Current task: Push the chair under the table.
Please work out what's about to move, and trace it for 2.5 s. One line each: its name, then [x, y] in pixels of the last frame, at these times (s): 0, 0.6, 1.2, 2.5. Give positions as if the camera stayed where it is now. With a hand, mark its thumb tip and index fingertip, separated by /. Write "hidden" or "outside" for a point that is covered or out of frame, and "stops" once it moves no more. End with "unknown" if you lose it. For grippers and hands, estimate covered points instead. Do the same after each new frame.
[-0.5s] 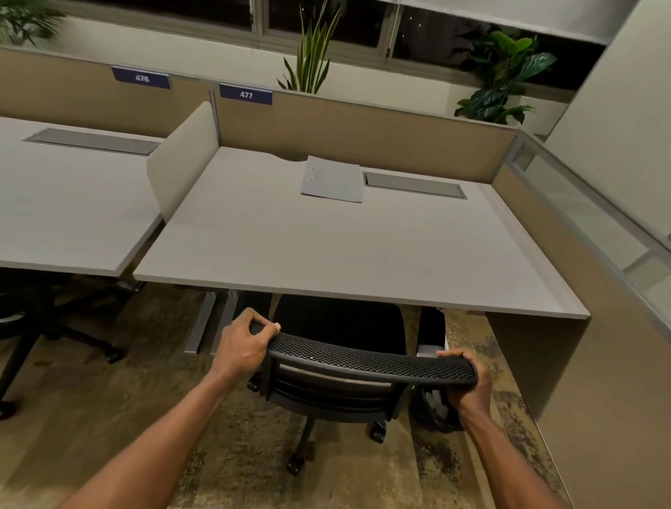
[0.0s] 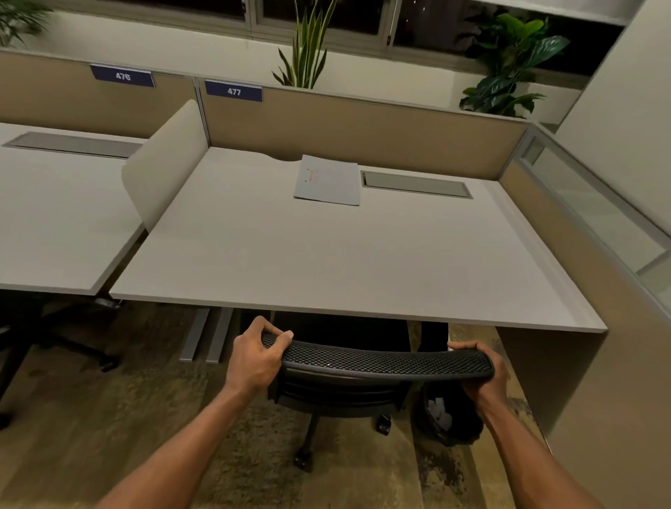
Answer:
black mesh office chair: [348, 383] [380, 360] [385, 348] [384, 347]
left hand: [288, 331]/[280, 337] [308, 310]/[300, 317] [315, 296]/[307, 301] [321, 293]/[306, 294]
right hand: [461, 357]/[455, 351] [463, 334]/[460, 325] [458, 329]/[459, 313] [484, 335]/[466, 302]

